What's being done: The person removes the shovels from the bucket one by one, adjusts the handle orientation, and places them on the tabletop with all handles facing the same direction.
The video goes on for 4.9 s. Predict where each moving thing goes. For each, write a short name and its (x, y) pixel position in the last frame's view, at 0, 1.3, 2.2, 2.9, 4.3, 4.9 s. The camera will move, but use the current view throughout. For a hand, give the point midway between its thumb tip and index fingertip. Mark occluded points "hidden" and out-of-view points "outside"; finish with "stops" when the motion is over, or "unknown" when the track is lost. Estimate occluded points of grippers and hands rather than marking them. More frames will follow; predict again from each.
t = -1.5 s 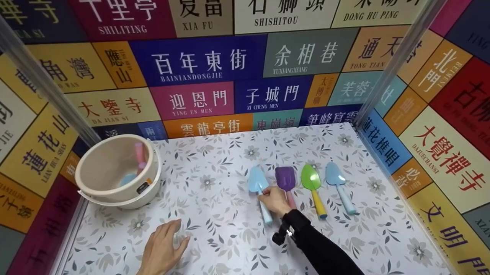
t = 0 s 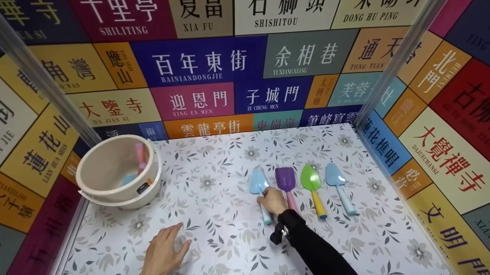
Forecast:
purple shovel with pink handle: hidden hidden hidden hidden (132, 167) (123, 171)
left hand: (192, 228) (197, 219) (147, 162) (144, 163) (145, 169) (132, 168)
right hand: (266, 194) (298, 201) (310, 200) stops

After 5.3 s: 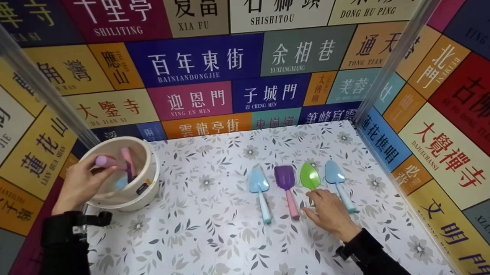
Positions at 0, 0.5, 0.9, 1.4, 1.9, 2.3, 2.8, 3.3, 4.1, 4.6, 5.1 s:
purple shovel with pink handle: (117, 164) (124, 164) (152, 182) (196, 202) (206, 195) (218, 191) (228, 191) (232, 191) (252, 195) (249, 201) (249, 204)
left hand: (122, 162) (128, 163) (154, 182) (195, 199) (199, 189) (207, 185) (218, 185) (220, 185) (233, 196) (244, 197) (246, 199)
right hand: (310, 198) (311, 197) (311, 196) (309, 195) (302, 191) (281, 189) (252, 192) (256, 188) (271, 191) (267, 197) (266, 199)

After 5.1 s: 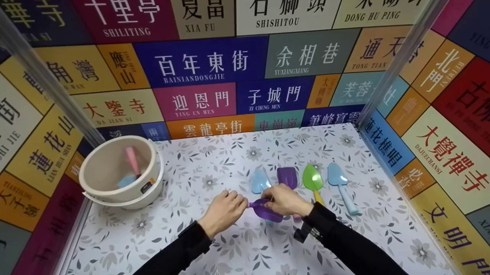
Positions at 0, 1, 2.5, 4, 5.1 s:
purple shovel with pink handle: (252, 205) (250, 206) (230, 195) (235, 197) (235, 198)
left hand: (250, 199) (244, 204) (238, 201) (243, 203) (239, 199)
right hand: (269, 200) (275, 193) (307, 202) (304, 209) (308, 205)

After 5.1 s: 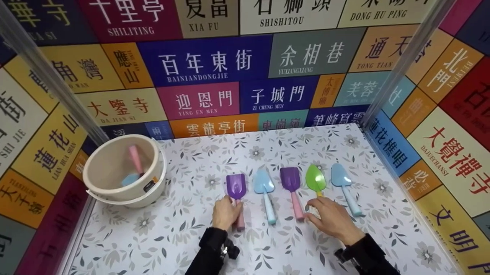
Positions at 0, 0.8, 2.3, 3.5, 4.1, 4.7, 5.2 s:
light blue shovel: (130, 180) (130, 180) (130, 180) (132, 176) (136, 165) (130, 157) (137, 169)
left hand: (242, 199) (170, 177) (148, 186) (140, 185) (138, 169) (130, 167) (135, 183)
right hand: (311, 206) (320, 200) (323, 198) stops

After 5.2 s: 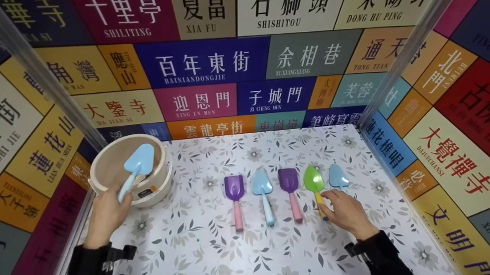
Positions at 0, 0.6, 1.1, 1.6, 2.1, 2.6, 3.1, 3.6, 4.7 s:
light blue shovel: (135, 171) (161, 193) (176, 193) (193, 188) (203, 198) (209, 200) (206, 203) stops
left hand: (133, 186) (160, 207) (177, 206) (196, 200) (210, 206) (215, 208) (212, 211) (213, 212) (186, 200)
right hand: (324, 197) (324, 198) (323, 198) (318, 201) (305, 209) (293, 219) (288, 221) (288, 221) (306, 211)

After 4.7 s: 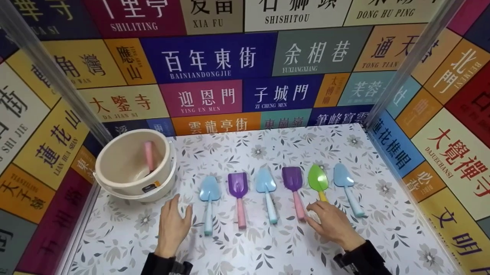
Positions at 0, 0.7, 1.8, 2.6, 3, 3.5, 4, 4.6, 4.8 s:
purple shovel with pink handle: (151, 161) (151, 161) (150, 157) (151, 156) (160, 158) (159, 160) (146, 159) (137, 154) (135, 158)
left hand: (189, 196) (142, 140) (156, 151) (162, 150) (171, 161) (170, 159) (156, 151) (143, 145) (139, 151)
right hand: (310, 210) (322, 209) (323, 207) stops

